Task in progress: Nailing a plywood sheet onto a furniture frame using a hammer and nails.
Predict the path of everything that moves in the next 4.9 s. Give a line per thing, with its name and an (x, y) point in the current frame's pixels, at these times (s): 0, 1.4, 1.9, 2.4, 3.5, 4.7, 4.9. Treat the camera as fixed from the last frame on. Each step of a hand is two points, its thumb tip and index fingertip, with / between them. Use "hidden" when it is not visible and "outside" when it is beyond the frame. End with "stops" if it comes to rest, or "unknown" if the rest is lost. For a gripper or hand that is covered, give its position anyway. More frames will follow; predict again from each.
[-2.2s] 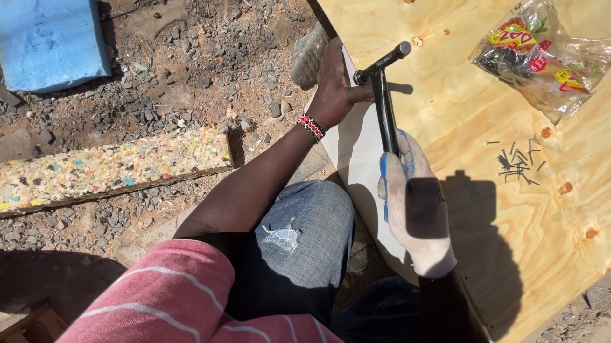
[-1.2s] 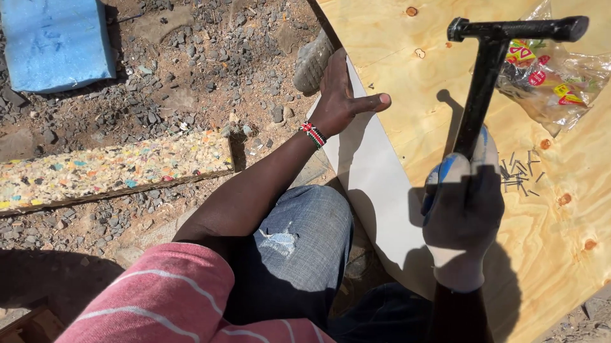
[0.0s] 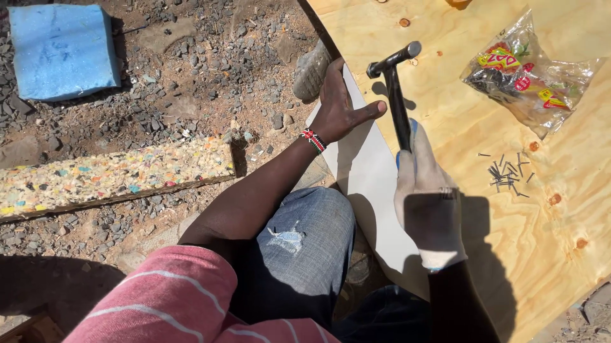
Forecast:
black metal hammer: (396, 97) (601, 231) (562, 198) (436, 92) (390, 78) (419, 75) (414, 57)
single steel nail: hidden hidden (354, 48) (366, 66) (363, 63) (365, 70) (365, 70)
left hand: (386, 104)/(351, 55) (454, 82)/(446, 77) (355, 43)/(361, 39) (365, 58)/(368, 65) (366, 63)/(365, 67) (364, 28)/(370, 23) (366, 29)/(372, 27)
right hand: (419, 150)/(429, 117) (531, 243)/(518, 238) (496, 226)/(497, 233) (416, 159)/(415, 140) (407, 130)/(413, 86) (417, 133)/(432, 92) (426, 118)/(437, 67)

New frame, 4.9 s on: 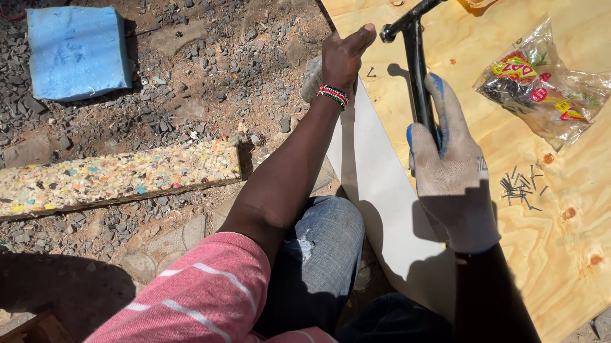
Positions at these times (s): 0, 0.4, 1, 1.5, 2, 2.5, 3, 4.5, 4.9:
black metal hammer: (417, 67) (396, 92) (508, 49) (469, 69) (391, 97) (449, 151) outside outside (588, 300)
left hand: (369, 36)/(375, 34) (369, 39)/(373, 38) (370, 40)/(375, 41) (370, 38)/(375, 36) (368, 38)/(373, 33) (365, 37)/(370, 35) (381, 55)/(353, 61) (526, 154)/(533, 150) (509, 155)/(520, 152)
right hand: (430, 129)/(440, 77) (438, 130)/(467, 81) (445, 138)/(467, 97) (448, 137)/(489, 94) (401, 149)/(411, 101) (440, 212)/(464, 173) (521, 331)/(546, 296) outside/(579, 337) (537, 312)/(538, 313)

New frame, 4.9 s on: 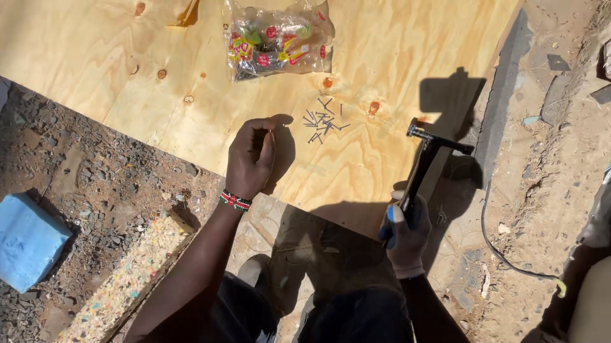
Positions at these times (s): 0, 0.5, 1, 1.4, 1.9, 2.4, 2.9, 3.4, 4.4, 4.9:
black metal hammer: (422, 170) (420, 164) (419, 164) (422, 163) (424, 164) (426, 162) (419, 161) (510, 139) outside outside
bunch of small nails: (324, 121) (324, 121) (317, 129) (316, 119) (327, 109) (327, 105) (332, 146) (519, 161) hidden hidden
left hand: (270, 136)/(275, 127) (298, 138)/(293, 137) (332, 134)/(315, 115) (316, 121)/(312, 109) (328, 102)/(324, 95) (320, 102)/(337, 101) (335, 126)/(347, 138) (502, 127)/(515, 144) outside outside
right hand: (395, 204)/(398, 202) (397, 191)/(397, 201) (397, 190)/(395, 200) (399, 192)/(402, 199) (402, 192)/(405, 200) (403, 193)/(405, 197) (392, 190)/(395, 200) (526, 182)/(520, 179) outside outside

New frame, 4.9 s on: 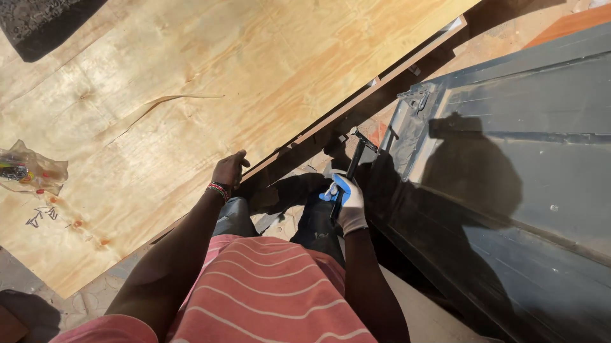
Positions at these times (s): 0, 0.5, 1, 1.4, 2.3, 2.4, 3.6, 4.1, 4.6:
black metal hammer: (354, 164) (393, 74) (415, 34) (418, 38) (425, 43) (427, 43) hidden (406, 39) (264, 119)
large plywood sheet: (191, 100) (191, 100) (283, 92) (290, 92) (293, 94) (293, 95) (265, 96) (257, 92) (249, 111)
left hand: (244, 154)/(248, 169) (293, 137)/(304, 149) (303, 113)/(309, 132) (305, 118)/(311, 136) (305, 121)/(311, 139) (306, 122)/(312, 139) (249, 140)/(222, 149) (247, 147)/(220, 154) (248, 144)/(222, 149)
right hand: (331, 177)/(329, 184) (371, 85)/(377, 82) (397, 47)/(403, 48) (400, 57)/(415, 55) (400, 63)/(417, 58) (400, 65)/(418, 57) unknown

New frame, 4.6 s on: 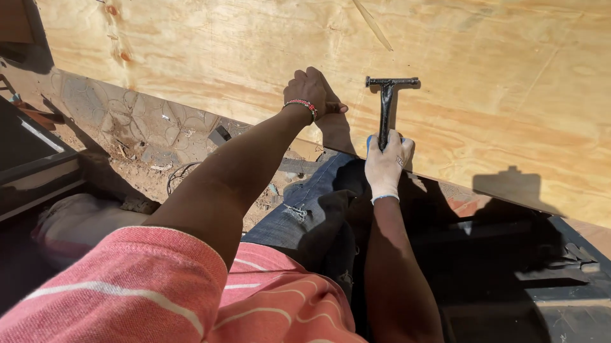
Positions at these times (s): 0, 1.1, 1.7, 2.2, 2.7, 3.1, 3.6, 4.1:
black metal hammer: (386, 112) (402, 122) (401, 114) (397, 109) (422, 116) (398, 111) (415, 107) (431, 104)
large plywood sheet: (382, 71) (266, 88) (268, 67) (279, 56) (266, 68) (248, 52) (238, 67) (238, 67)
left hand: (341, 109)/(312, 84) (322, 112)/(316, 101) (307, 111)/(312, 107) (307, 107)/(311, 104) (309, 107)/(311, 108) (310, 112)/(307, 106) (291, 92)/(291, 91) (279, 54)/(297, 44)
right hand: (379, 134)/(383, 136) (381, 134)/(398, 138) (375, 135)/(390, 135) (370, 132)/(398, 121) (395, 135)/(406, 146) (380, 130)/(387, 144) unknown

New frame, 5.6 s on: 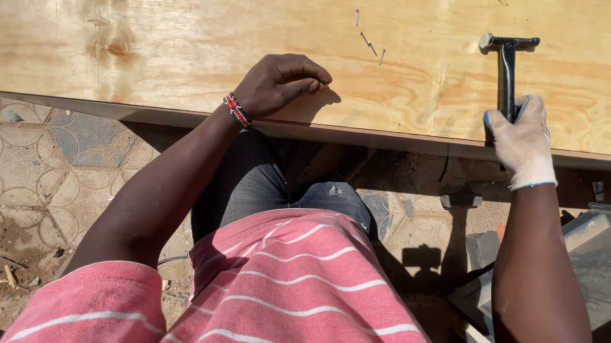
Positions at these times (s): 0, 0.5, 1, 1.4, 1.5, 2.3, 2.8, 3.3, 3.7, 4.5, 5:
black metal hammer: (507, 81) (519, 75) (392, 132) (378, 133) (379, 135) (376, 142) (501, 163) (530, 143) (524, 130) (511, 142) (494, 152)
single steel nail: (322, 87) (345, 112) (345, 116) (345, 116) (344, 115) (342, 118) stops
left hand: (317, 82)/(330, 81) (342, 112)/(340, 113) (342, 116)/(340, 117) (342, 118)/(339, 116) (342, 116)/(339, 115) (336, 117)/(339, 118) (341, 121)/(338, 120) (347, 141)/(351, 71) (364, 137)/(335, 45) (359, 132)/(333, 50) (360, 131)/(335, 52)
right hand: (491, 115)/(511, 114) (496, 116)/(516, 114) (394, 168)/(401, 177) (379, 196)/(387, 162) (380, 196)/(392, 157) (375, 207)/(373, 185) (424, 194)/(457, 162) (490, 134)/(486, 165) (493, 122)/(478, 156) (490, 126)/(475, 164) (492, 131)/(487, 167)

